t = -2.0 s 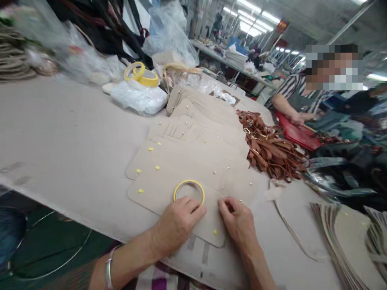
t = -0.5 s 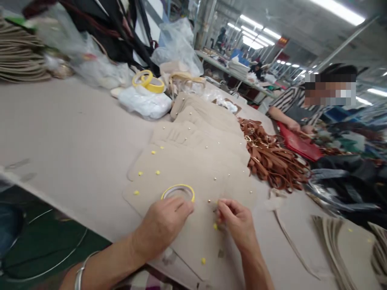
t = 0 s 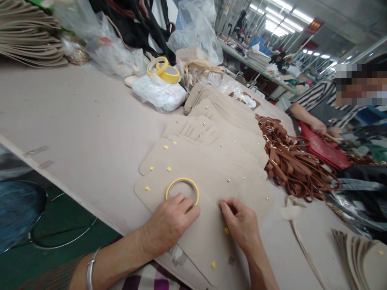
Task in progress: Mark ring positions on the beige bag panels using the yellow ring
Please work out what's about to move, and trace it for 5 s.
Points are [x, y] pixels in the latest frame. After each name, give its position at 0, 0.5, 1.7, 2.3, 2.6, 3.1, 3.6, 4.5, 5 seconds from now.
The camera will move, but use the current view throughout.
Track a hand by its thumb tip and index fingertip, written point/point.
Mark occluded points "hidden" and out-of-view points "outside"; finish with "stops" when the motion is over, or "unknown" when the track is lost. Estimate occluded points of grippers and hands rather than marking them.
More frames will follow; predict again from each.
thin yellow tape ring: [182, 195] [182, 196] [195, 207] [199, 190] [196, 189] [195, 189] [196, 189] [207, 203] [211, 199]
left hand: [193, 215]/[194, 216] [192, 215]/[193, 215] [204, 228]/[214, 220] [209, 208]/[209, 213] [204, 209]/[204, 209] [204, 209]/[204, 210] [206, 204]/[206, 209] [218, 220]/[227, 209] [227, 219]/[223, 222]
right hand: [223, 202]/[220, 207] [226, 207]/[223, 206] [217, 229]/[209, 230] [232, 194]/[229, 197] [228, 190]/[226, 195] [229, 190]/[230, 190] [226, 189]/[224, 192] [228, 221]/[219, 220] [230, 215]/[225, 220]

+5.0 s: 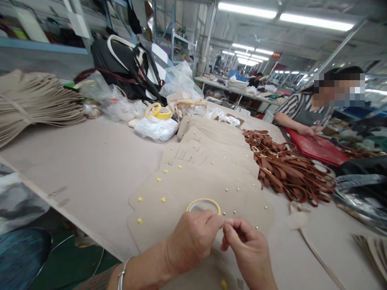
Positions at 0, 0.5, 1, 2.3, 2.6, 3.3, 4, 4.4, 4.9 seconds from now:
thin yellow tape ring: [203, 212] [197, 197] [196, 199] [191, 200] [195, 202] [206, 208] [202, 197] [202, 198] [200, 200]
left hand: [219, 228]/[218, 233] [209, 209]/[210, 213] [205, 213]/[207, 215] [198, 212]/[208, 216] unknown
right hand: [223, 225]/[221, 233] [234, 214]/[231, 218] [225, 216]/[224, 223] [224, 217]/[221, 221] unknown

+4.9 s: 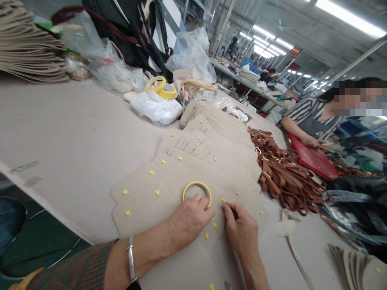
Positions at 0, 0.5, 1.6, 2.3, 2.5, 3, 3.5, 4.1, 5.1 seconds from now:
thin yellow tape ring: [197, 197] [200, 197] [209, 223] [199, 195] [198, 194] [199, 195] [208, 212] [205, 213] [198, 187]
left hand: [205, 215]/[206, 218] [207, 216]/[210, 217] [221, 246]/[221, 255] [208, 215]/[208, 216] [207, 213]/[207, 215] [207, 212]/[207, 215] [219, 232]/[234, 216] [219, 234]/[218, 239] [208, 204]/[207, 204]
right hand: [226, 204]/[224, 206] [217, 205]/[216, 209] [231, 238]/[226, 241] [230, 222]/[226, 227] [229, 220]/[227, 220] [230, 221]/[227, 226] [233, 233]/[229, 224] [228, 237]/[224, 235] [234, 205]/[234, 202]

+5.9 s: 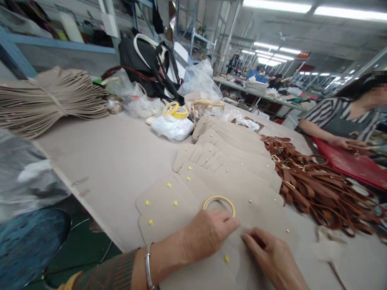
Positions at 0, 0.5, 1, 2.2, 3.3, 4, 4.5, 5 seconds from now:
thin yellow tape ring: [219, 209] [221, 216] [224, 213] [218, 197] [225, 205] [225, 208] [217, 204] [218, 205]
left hand: [228, 229]/[232, 230] [237, 243]/[245, 229] [240, 231]/[237, 240] [228, 213]/[228, 215] [241, 225]/[246, 211] [242, 231]/[238, 237] [229, 222]/[229, 225] [227, 226]/[227, 229]
right hand: [245, 233]/[246, 238] [246, 243]/[237, 240] [248, 231]/[246, 239] [251, 199]/[254, 198] [249, 227]/[243, 222] [246, 229]/[246, 234] [250, 230]/[250, 234] [244, 225]/[245, 228]

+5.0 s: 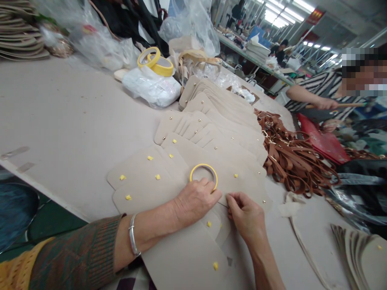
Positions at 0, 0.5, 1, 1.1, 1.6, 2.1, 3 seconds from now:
thin yellow tape ring: [204, 178] [203, 178] [185, 154] [152, 138] [107, 134] stops
stack of beige bag panels: [182, 204] [182, 204] [182, 204] [182, 204] [179, 209] [175, 218] [162, 211]
left hand: [212, 197]/[211, 200] [211, 196]/[211, 199] [193, 170]/[201, 166] [162, 146]/[172, 131] [142, 225]/[149, 178] [145, 235]/[151, 186] [141, 246]/[146, 187]
right hand: [228, 195]/[228, 197] [229, 198]/[227, 202] [216, 171]/[217, 162] [209, 167]/[211, 157] [207, 172]/[209, 160] [190, 188]/[193, 178] [178, 235]/[174, 210]

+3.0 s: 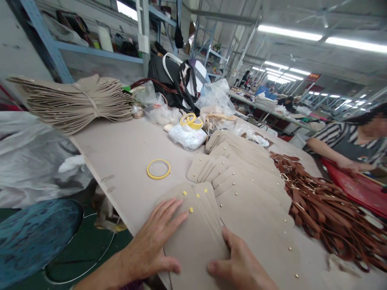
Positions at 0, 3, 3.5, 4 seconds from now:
stack of beige bag panels: [195, 243] [240, 273] [244, 258] outside
left hand: [179, 275]/[186, 216] [195, 221]/[205, 223] unknown
right hand: [213, 269]/[208, 243] outside outside unknown

